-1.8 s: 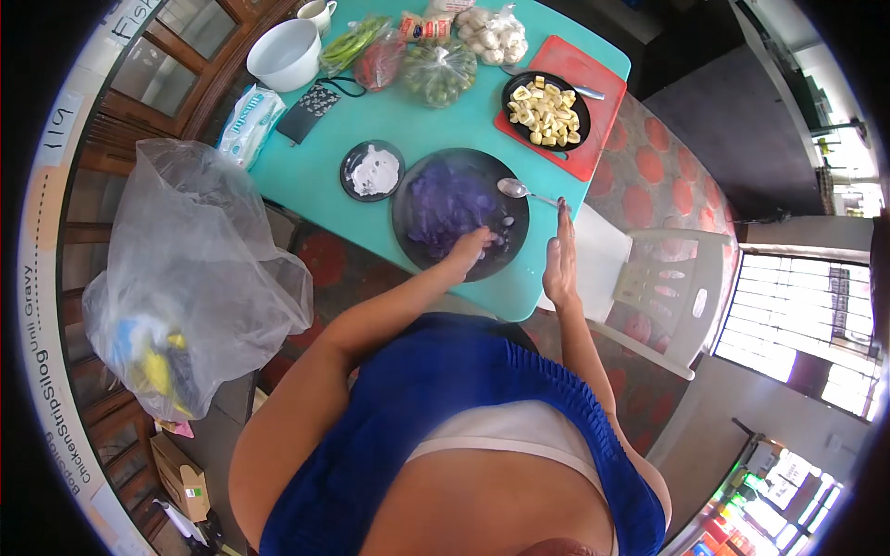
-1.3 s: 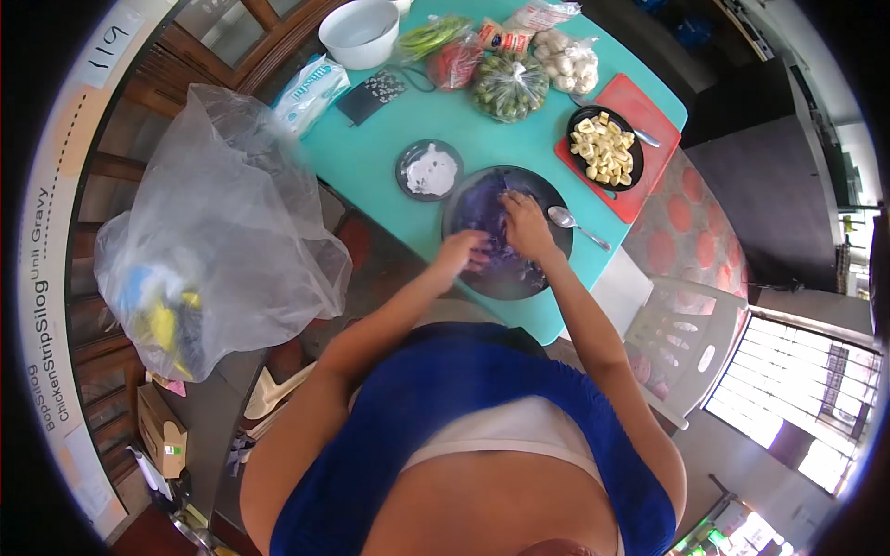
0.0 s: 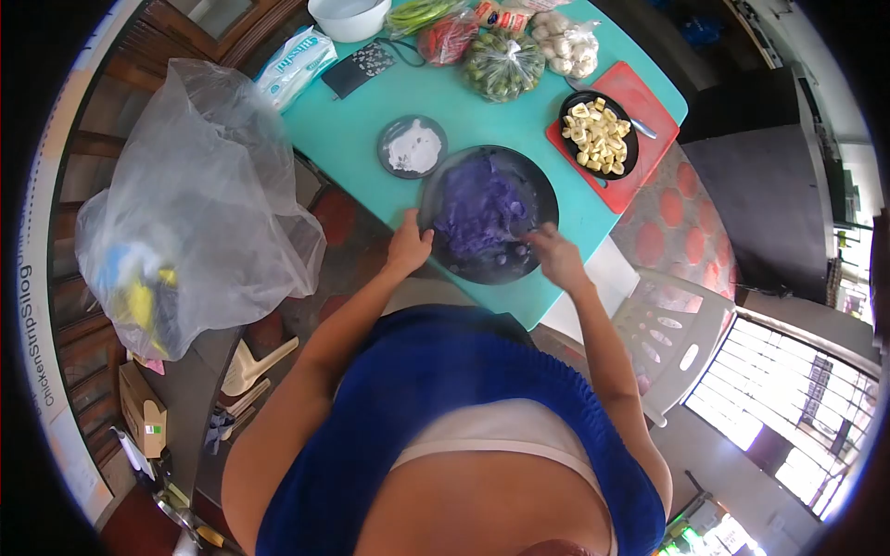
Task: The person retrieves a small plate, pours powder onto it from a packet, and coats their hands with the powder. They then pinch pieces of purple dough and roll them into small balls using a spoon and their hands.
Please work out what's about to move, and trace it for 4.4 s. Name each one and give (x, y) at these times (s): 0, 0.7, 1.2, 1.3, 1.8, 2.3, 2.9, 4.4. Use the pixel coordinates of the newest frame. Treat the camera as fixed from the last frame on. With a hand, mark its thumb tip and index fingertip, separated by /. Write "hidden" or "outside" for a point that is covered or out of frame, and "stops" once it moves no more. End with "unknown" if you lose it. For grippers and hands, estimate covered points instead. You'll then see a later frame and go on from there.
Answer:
metal spoon: (526, 239) (541, 226) (532, 229) (539, 226) (562, 215) (558, 191) (557, 175) (557, 175)
small purple dough ball: hidden hidden hidden hidden hidden (470, 205) (460, 212) (370, 211)
left hand: (430, 228)/(415, 207) (429, 225)/(419, 206) (432, 227)/(422, 208) (432, 227)/(424, 208) (479, 200)/(475, 175) (474, 212)/(475, 192) (465, 214)/(464, 199) (342, 185)/(378, 173)
right hand: (544, 242)/(533, 230) (551, 240)/(544, 221) (537, 250)/(539, 226) (552, 241)/(547, 216) (573, 233)/(565, 219) (574, 195)/(572, 187) (540, 202)/(539, 187) (392, 172)/(407, 142)

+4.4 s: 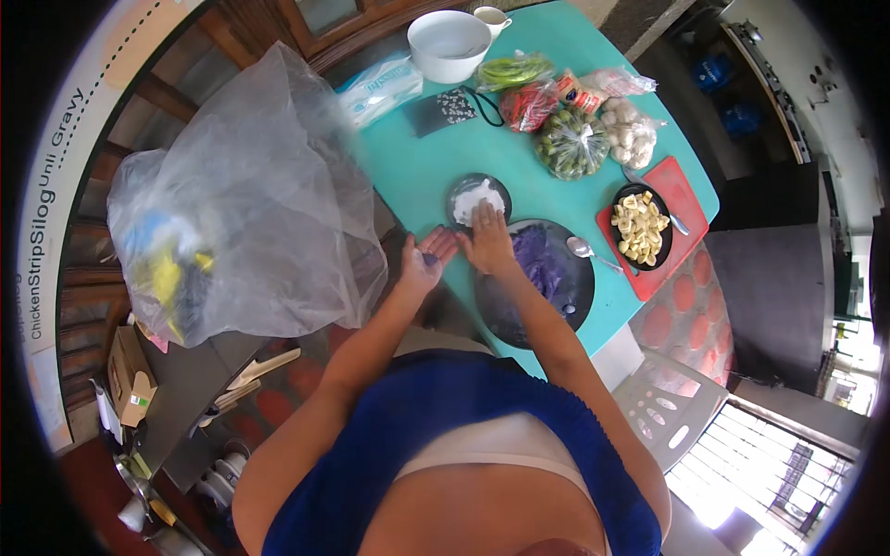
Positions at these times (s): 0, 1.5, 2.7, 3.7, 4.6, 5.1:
metal spoon: (592, 254) (592, 254) (592, 254) (592, 254) (592, 254) (585, 281)
small purple dough ball: (430, 259) hidden hidden hidden (577, 296) (577, 296)
left hand: (409, 226)/(444, 223) (573, 253)/(609, 271) (566, 247)/(603, 252) (577, 274)/(611, 262) (527, 222)/(533, 223) (478, 249)/(479, 243)
right hand: (460, 228)/(478, 201) (563, 316)/(579, 277) (576, 292)/(595, 254) (580, 282)/(601, 248) (602, 268)/(609, 250) (592, 293)/(592, 284)

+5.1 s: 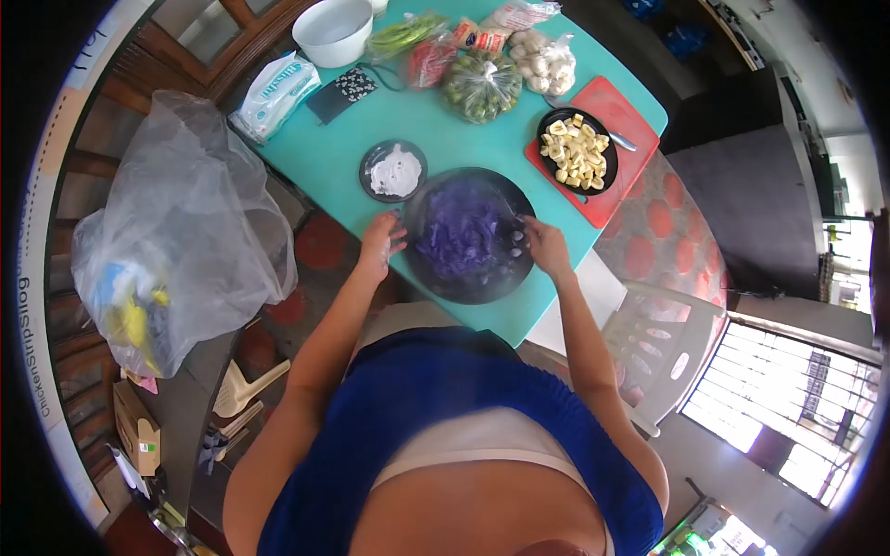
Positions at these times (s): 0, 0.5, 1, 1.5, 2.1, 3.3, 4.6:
metal spoon: (519, 218) (512, 235) (522, 217) (549, 210) (551, 221) stops
small purple dough ball: hidden hidden hidden (459, 200) (419, 223) (383, 191) (398, 176)
left hand: (392, 212)/(397, 207) (406, 236)/(400, 212) (408, 224)/(401, 200) (462, 203)/(462, 185) (423, 223)/(425, 207) (342, 178)/(363, 177) (347, 186)/(353, 183)
right hand: (529, 228)/(528, 219) (520, 244)/(513, 232) (526, 231)/(524, 206) (564, 220)/(560, 210) (499, 193)/(494, 180) (381, 190)/(377, 177) (400, 175)/(397, 164)

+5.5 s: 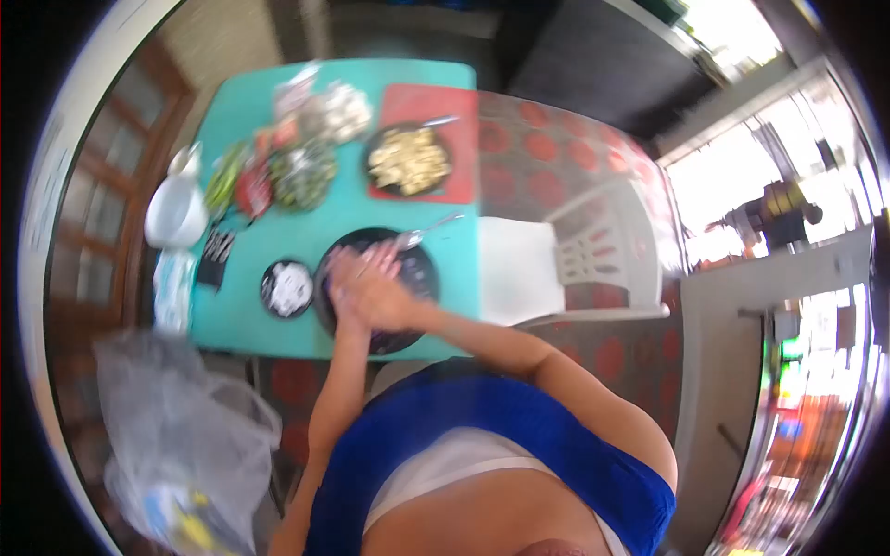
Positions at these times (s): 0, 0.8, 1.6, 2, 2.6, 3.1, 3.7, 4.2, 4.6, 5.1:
metal spoon: (428, 229) (428, 229) (428, 229) (428, 229) (428, 229) (428, 229) (415, 234) (413, 272) (415, 282) (425, 292)
small purple dough ball: hidden hidden (412, 273) (406, 266) (397, 258) stops
left hand: (346, 259)/(376, 238) (363, 261)/(407, 241) (344, 255)/(402, 237) (359, 261)/(406, 242) (370, 246)/(386, 246) (329, 242)/(345, 240) (321, 303)/(322, 298) (390, 308)/(371, 280) (394, 302)/(371, 267) (394, 304)/(386, 283)
right hand: (343, 282)/(344, 247) (349, 289)/(338, 246) (392, 230)/(369, 211) (370, 261)/(355, 224) (484, 235)/(476, 213) (427, 257)/(421, 240) (421, 240)/(419, 235) (421, 275)/(409, 272) (425, 280)/(413, 278) (432, 288)/(419, 288)

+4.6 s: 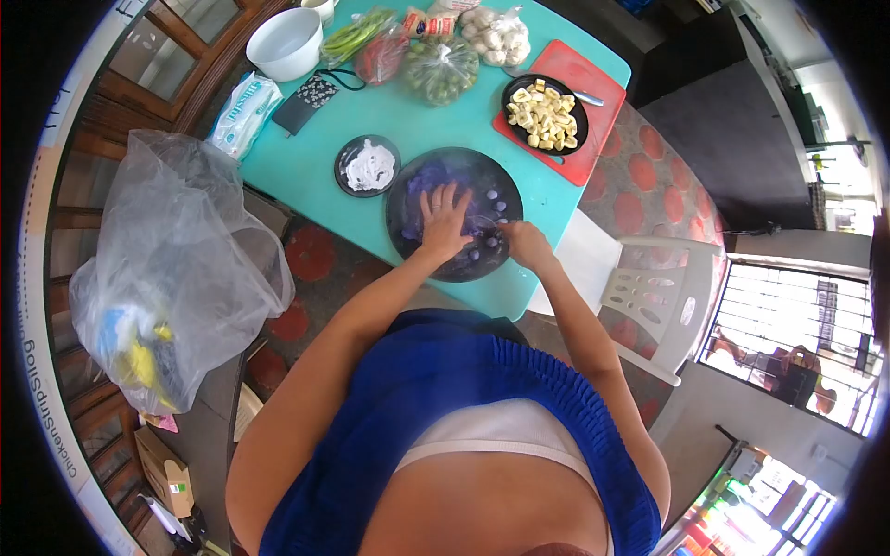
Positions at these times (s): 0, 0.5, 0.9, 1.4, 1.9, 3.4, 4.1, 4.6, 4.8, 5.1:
metal spoon: (496, 227) (503, 241) (508, 239) (526, 186) (524, 186) (531, 189) stops
small purple dough ball: hidden hidden hidden (469, 207) (464, 203) (459, 201) (405, 174) (366, 166) (375, 162) (400, 190)
left hand: (471, 234)/(471, 190) (470, 237)/(474, 212) (468, 235)/(473, 210) (479, 210)/(474, 204) (452, 195)/(454, 190) (450, 200)/(451, 195) (426, 223)/(425, 216) (355, 217)/(357, 210) (335, 190)/(342, 184) (373, 149)/(424, 143)
right hand: (511, 231)/(500, 223) (515, 242)/(503, 235) (524, 242)/(510, 230) (538, 194)/(534, 183) (512, 187)/(513, 166) (457, 210)/(464, 192) (401, 172)/(402, 161) (367, 172)/(362, 171) (375, 163)/(370, 160) (408, 187)/(404, 179)

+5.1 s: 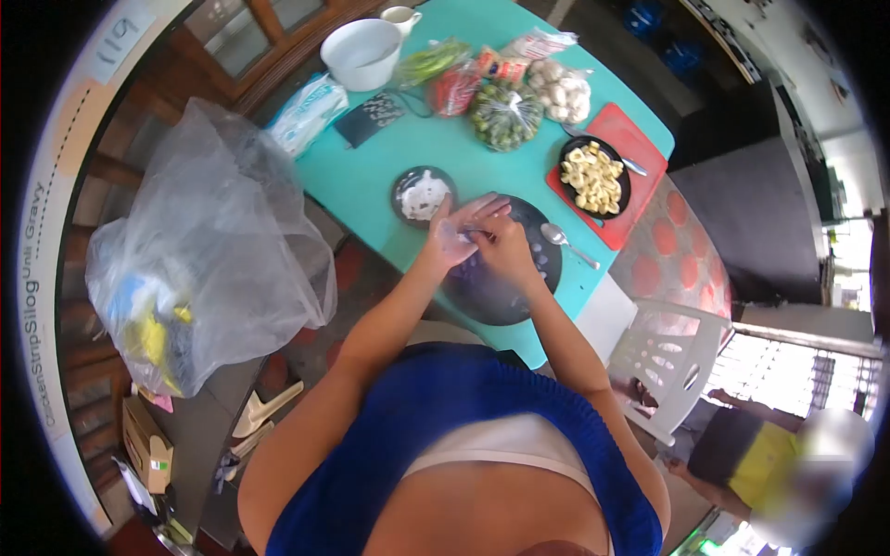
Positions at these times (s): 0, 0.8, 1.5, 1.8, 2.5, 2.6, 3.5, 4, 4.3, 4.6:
small purple dough ball: (467, 234) hidden hidden hidden (562, 286) (557, 279) (523, 239) (540, 241) stops
left hand: (448, 188)/(496, 192) (532, 231)/(567, 232) (534, 227)/(584, 237) (549, 236)/(588, 243) (553, 234)/(598, 265) (553, 234)/(594, 261) (525, 210)/(536, 225) (515, 185)/(514, 191) (477, 213)/(478, 207) (451, 231)/(452, 221)
right hand: (476, 232)/(473, 223) (523, 240)/(539, 207) (558, 251)/(580, 215) (550, 255)/(574, 217) (615, 255)/(597, 214) (600, 261)/(590, 217) (605, 298)/(615, 275) (562, 289)/(571, 272) (514, 281)/(511, 267) (569, 254)/(571, 241)

